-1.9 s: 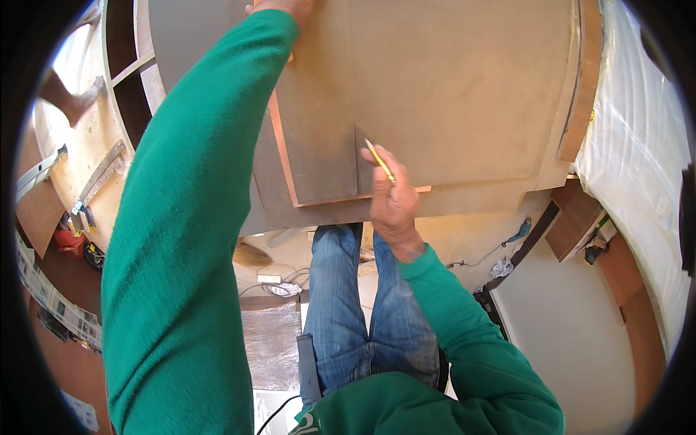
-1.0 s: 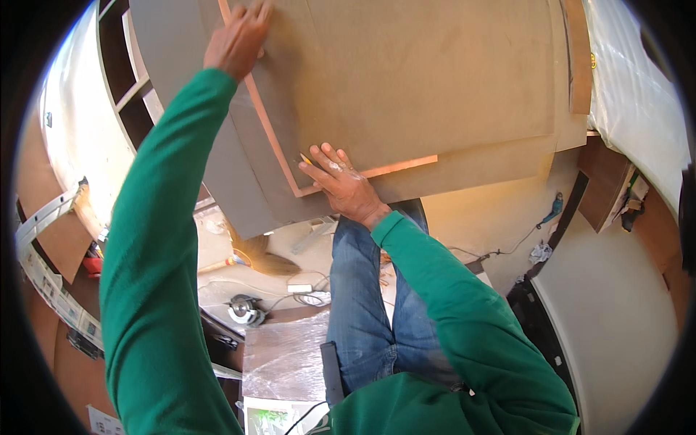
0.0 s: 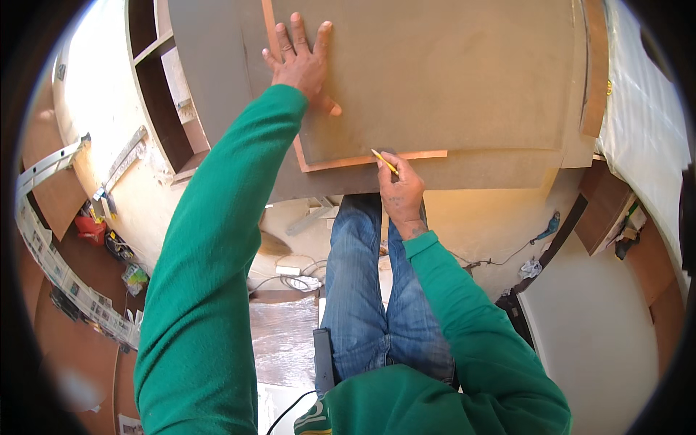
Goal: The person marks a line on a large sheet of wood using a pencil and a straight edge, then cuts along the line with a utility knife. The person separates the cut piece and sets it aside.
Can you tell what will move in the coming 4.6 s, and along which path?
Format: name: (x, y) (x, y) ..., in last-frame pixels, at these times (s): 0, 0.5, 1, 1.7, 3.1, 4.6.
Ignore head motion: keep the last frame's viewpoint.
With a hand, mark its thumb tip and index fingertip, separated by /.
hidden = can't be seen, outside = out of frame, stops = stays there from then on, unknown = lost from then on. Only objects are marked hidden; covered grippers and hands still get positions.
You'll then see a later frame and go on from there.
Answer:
yellow pencil: (385, 162) (375, 155) (383, 156) (414, 150) (367, 137) (473, 191)
narrow gray-brown laminate strip: (311, 54) (313, 65) (317, 72) (319, 44) (320, 65) (315, 27)
left hand: (333, 108)/(325, 22) (335, 101)/(332, 31) (337, 123)/(363, 67) (362, 102)/(374, 60) (321, 126)/(357, 68) (331, 122)/(314, 59)
right hand: (382, 161)/(385, 154) (371, 162)/(377, 155) (379, 164)/(382, 159) (395, 161)/(400, 155) (366, 138)/(370, 141) (482, 201)/(484, 200)

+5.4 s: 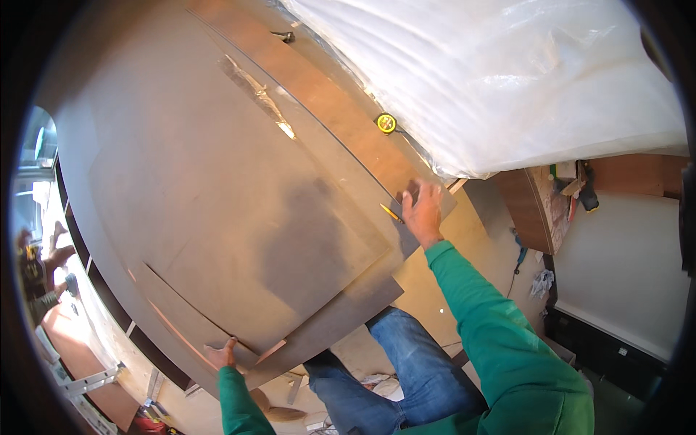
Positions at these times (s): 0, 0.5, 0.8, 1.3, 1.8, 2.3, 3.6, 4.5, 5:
long brown wooden straight edge: (310, 92) (313, 94) (281, 114) (310, 87) (258, 111) (156, 252) (158, 327) (141, 288) (126, 244)
narrow gray-brown laminate strip: (190, 318) (201, 306) (208, 292) (337, 184) (341, 167) (345, 149) stops
left hand: (233, 339)/(205, 342) (250, 320)/(222, 331) (260, 309)/(230, 321) (371, 222)/(329, 216) (268, 148)/(301, 160) (234, 297)/(252, 306) (207, 343)/(215, 347) (225, 323)/(188, 322) (253, 224)/(216, 184)
right hand: (403, 197)/(416, 182) (372, 179)/(394, 169) (345, 200)/(358, 214) (400, 157)/(412, 191) (353, 210)/(379, 224) (310, 348)/(319, 341) (258, 377)/(270, 370) (355, 271)/(364, 263) (348, 162)/(352, 153)

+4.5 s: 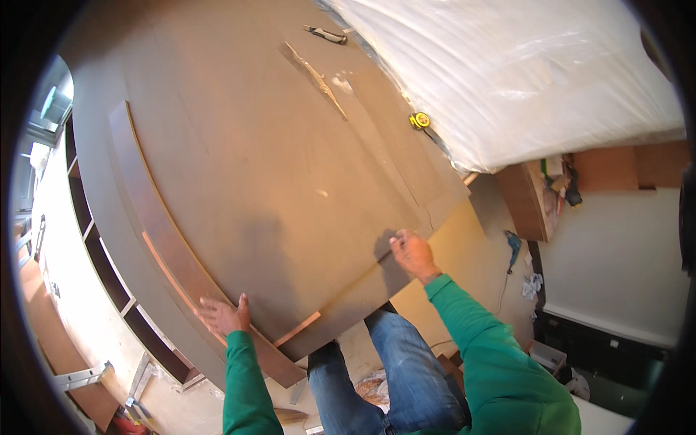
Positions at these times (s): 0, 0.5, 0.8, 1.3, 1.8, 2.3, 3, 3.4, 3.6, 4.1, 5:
long brown wooden straight edge: (165, 245) (170, 183) (170, 183) (170, 183) (170, 183) (170, 183) (189, 277) (185, 286) (190, 286) (201, 291) (222, 309)
black and silver utility knife: (327, 35) (327, 35) (327, 35) (327, 35) (325, 45) (380, 121) (325, 368) (311, 377) stops
left hand: (246, 299)/(202, 298) (291, 196)/(258, 154) (298, 191)/(267, 147) (340, 168)/(323, 127) (344, 164)/(326, 122) (327, 149)/(313, 137) (212, 282)/(186, 286) (208, 262)/(173, 275) (206, 262)/(176, 275) (205, 260)/(175, 270) (205, 255)/(173, 256)
right hand: (390, 242)/(396, 237) (389, 147)/(390, 142) (375, 107)/(376, 100) (338, 64)/(339, 44) (337, 52)/(343, 49) (377, 133)/(373, 126) (319, 367)/(324, 356) (302, 379)/(306, 364) (298, 373)/(303, 363) stops

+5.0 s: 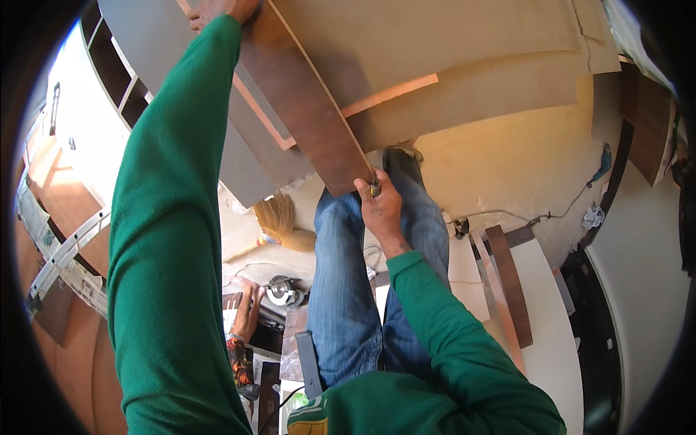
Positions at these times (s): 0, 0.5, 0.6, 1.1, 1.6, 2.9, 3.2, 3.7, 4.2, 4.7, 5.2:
long brown wooden straight edge: (272, 49) (245, 21) (255, 23) (296, 88) (295, 83) (242, 4) outside outside outside outside outside
black and silver utility knife: (374, 186) (377, 182) (380, 174) (379, 168) (381, 169) (378, 172) (379, 176) (381, 174) (362, 142) stops
left hand: outside/(211, 5) (284, 119)/(254, 108) (300, 136)/(277, 125) (300, 129)/(284, 119) (301, 130)/(289, 120) (269, 13)/(214, 36) outside/(212, 16) outside/(216, 18) outside/(218, 15) outside/(213, 20) outside/(209, 23)
right hand: (358, 180)/(368, 167) (362, 181)/(369, 160) (364, 176)/(371, 154) (365, 171)/(366, 145) (366, 170)/(368, 146) (367, 172)/(369, 147) (368, 178)/(370, 152) (363, 173)/(377, 150) (349, 147)/(366, 119) (351, 150)/(364, 121) (353, 154)/(362, 125)

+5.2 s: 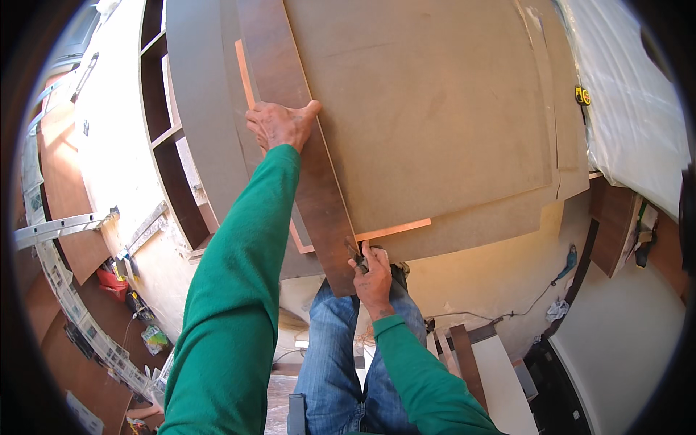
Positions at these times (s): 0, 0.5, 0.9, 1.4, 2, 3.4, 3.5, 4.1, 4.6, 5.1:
left hand: (314, 106)/(263, 111) (316, 105)/(264, 109) (315, 104)/(262, 111) (318, 105)/(265, 110) (315, 108)/(268, 111) (312, 107)/(264, 110) (315, 107)/(267, 110) (317, 108)/(270, 111) stops

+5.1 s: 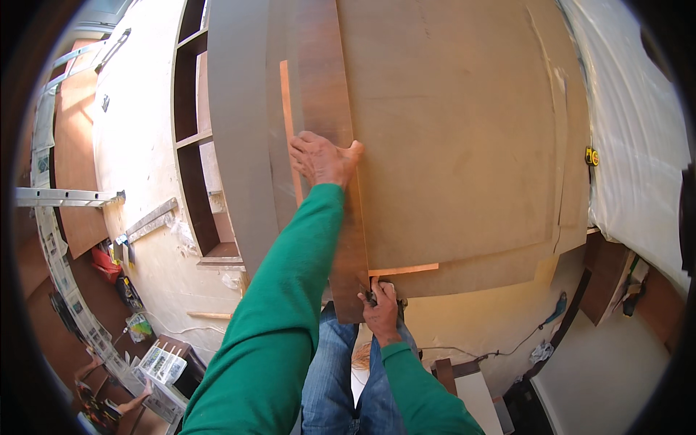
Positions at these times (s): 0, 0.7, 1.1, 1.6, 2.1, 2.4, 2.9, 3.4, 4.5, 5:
black and silver utility knife: (370, 296) (370, 297) (369, 297) (370, 297) (370, 298) (404, 286) (371, 96) (362, 82) (353, 79) (360, 77)
left hand: (351, 145)/(309, 140) (353, 147)/(309, 140) (351, 146)/(308, 140) (353, 145)/(307, 139) (331, 147)/(303, 130) (331, 154)/(305, 135) (332, 157)/(307, 137) unknown
right hand: (362, 298)/(373, 278) (362, 297)/(372, 278) (361, 297)/(372, 278) (361, 297)/(372, 278) (362, 297)/(374, 275) (389, 277)/(405, 269) (366, 103)/(375, 120) (357, 86)/(369, 100) (347, 85)/(359, 96) (353, 83)/(364, 95)

